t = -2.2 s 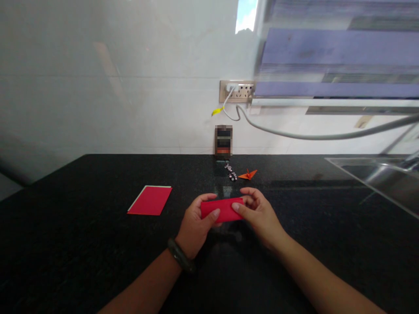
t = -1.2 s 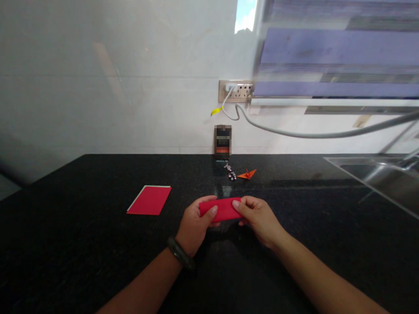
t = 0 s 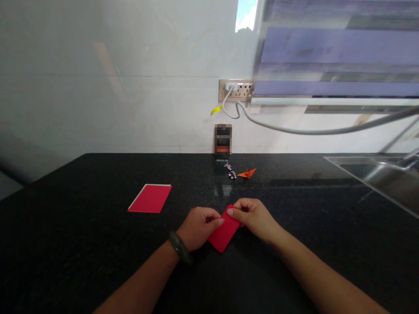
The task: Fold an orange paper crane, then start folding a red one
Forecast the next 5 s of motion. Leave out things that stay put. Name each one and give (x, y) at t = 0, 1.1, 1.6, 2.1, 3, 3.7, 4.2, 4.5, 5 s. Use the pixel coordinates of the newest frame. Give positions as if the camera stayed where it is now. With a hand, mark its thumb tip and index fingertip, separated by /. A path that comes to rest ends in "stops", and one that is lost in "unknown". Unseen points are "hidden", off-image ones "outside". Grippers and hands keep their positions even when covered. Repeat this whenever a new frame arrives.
folded red origami paper: (225, 229) (223, 212) (225, 214) (225, 217) (212, 213) (219, 216) (221, 215) (222, 215) (225, 218)
left hand: (224, 220)/(226, 227) (220, 206)/(219, 212) (222, 211)/(221, 216) (222, 206)/(223, 210) (204, 194)/(204, 197) (219, 205)/(222, 210) (223, 209)/(225, 210) (223, 209)/(225, 210) (226, 214)/(227, 216)
right hand: (227, 211)/(233, 216) (224, 213)/(224, 212) (234, 198)/(231, 201) (228, 207)/(229, 214) (226, 219)/(226, 225) (226, 213)/(226, 218) (225, 211)/(230, 216) (227, 207)/(229, 210) (229, 207)/(228, 214)

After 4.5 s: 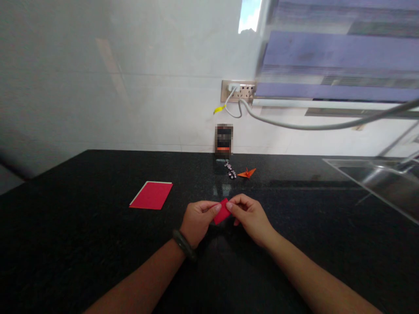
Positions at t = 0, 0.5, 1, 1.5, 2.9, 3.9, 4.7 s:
folded red origami paper: (222, 212) (224, 215) (223, 218) (222, 218) (225, 217) (227, 224) (226, 220)
left hand: (223, 206)/(225, 207) (226, 211)/(227, 213) (223, 211)/(225, 217) (222, 209)/(222, 213) (224, 210)/(224, 211) (224, 210)/(225, 220) (224, 211)/(223, 217)
right hand: (227, 204)/(229, 208) (229, 205)/(228, 211) (231, 201)/(228, 209) (231, 202)/(233, 219) (228, 206)/(229, 211) (226, 210)/(231, 216) (225, 206)/(227, 218)

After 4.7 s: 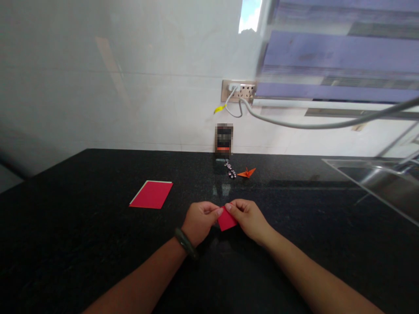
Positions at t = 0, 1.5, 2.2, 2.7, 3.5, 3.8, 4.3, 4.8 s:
folded red origami paper: (227, 218) (225, 214) (226, 217) (229, 220) (223, 217) (222, 218) (217, 219) (216, 222)
left hand: (225, 210)/(224, 215) (218, 198)/(224, 210) (221, 204)/(226, 213) (225, 211)/(228, 204) (224, 211)/(226, 215) (222, 209)/(225, 214) (220, 206)/(224, 210) (221, 206)/(222, 215)
right hand: (226, 205)/(228, 217) (229, 206)/(231, 216) (230, 204)/(231, 218) (230, 203)/(233, 216) (228, 206)/(228, 208) (231, 207)/(224, 201) (234, 217)/(219, 213) (234, 220)/(219, 220)

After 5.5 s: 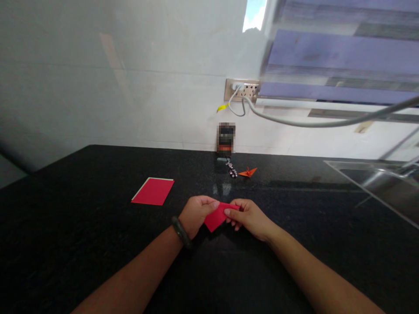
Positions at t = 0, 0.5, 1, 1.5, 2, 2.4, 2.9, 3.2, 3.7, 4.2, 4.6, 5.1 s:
folded red origami paper: (219, 215) (219, 218) (221, 218) (219, 221) (220, 211) (222, 203) (227, 209) (226, 210) (219, 214) stops
right hand: (223, 211)/(229, 216) (223, 213)/(229, 218) (225, 212)/(231, 217) (228, 208)/(228, 216) (229, 207)/(229, 209) (232, 212)/(223, 210) (232, 198)/(230, 199) (231, 203)/(234, 206) (232, 210)/(221, 207) (232, 212)/(220, 207) (229, 216)/(218, 212) (228, 223)/(218, 213)

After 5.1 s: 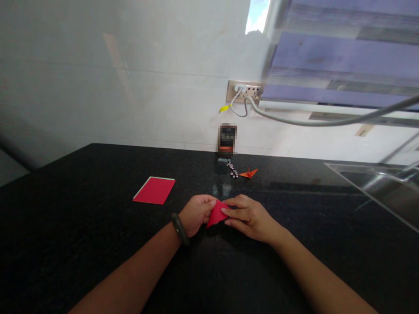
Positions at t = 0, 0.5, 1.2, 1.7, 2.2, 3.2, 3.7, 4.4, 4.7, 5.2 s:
folded red origami paper: (217, 214) (215, 218) (222, 219) (223, 219) (222, 218) (234, 206) (230, 204) (227, 207) stops
left hand: (221, 201)/(220, 206) (222, 204)/(218, 209) (226, 208)/(225, 213) (225, 209)/(223, 212) (225, 206)/(224, 210) (229, 209)/(226, 215) (228, 205)/(227, 211) (225, 200)/(225, 211) stops
right hand: (229, 222)/(219, 213) (226, 225)/(218, 218) (227, 211)/(226, 216) (228, 211)/(227, 217) (230, 211)/(228, 216) (229, 203)/(232, 208) (229, 203)/(233, 210) (231, 205)/(228, 208) stops

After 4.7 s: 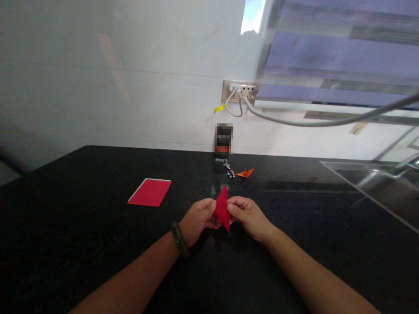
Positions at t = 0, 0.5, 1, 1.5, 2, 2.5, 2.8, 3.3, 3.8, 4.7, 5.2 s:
folded red origami paper: (223, 208) (223, 209) (224, 207) (231, 213) (231, 219) (228, 213) (228, 212) (223, 205) (227, 206) (226, 209) (225, 212)
left hand: (219, 202)/(221, 214) (219, 202)/(221, 213) (218, 201)/(219, 211) (226, 210)/(226, 221) (227, 206)/(225, 223) (221, 202)/(221, 218) (223, 206)/(221, 217) (219, 201)/(219, 213) (224, 207)/(224, 215) (224, 211)/(223, 217) (223, 209)/(221, 219)
right hand: (226, 206)/(223, 210) (227, 206)/(223, 210) (226, 209)/(223, 210) (225, 216)/(227, 214) (229, 217)/(224, 216) (226, 209)/(228, 211) (226, 203)/(229, 209) (227, 203)/(228, 208) (224, 206)/(228, 208) (225, 205)/(228, 210) (223, 208)/(226, 213)

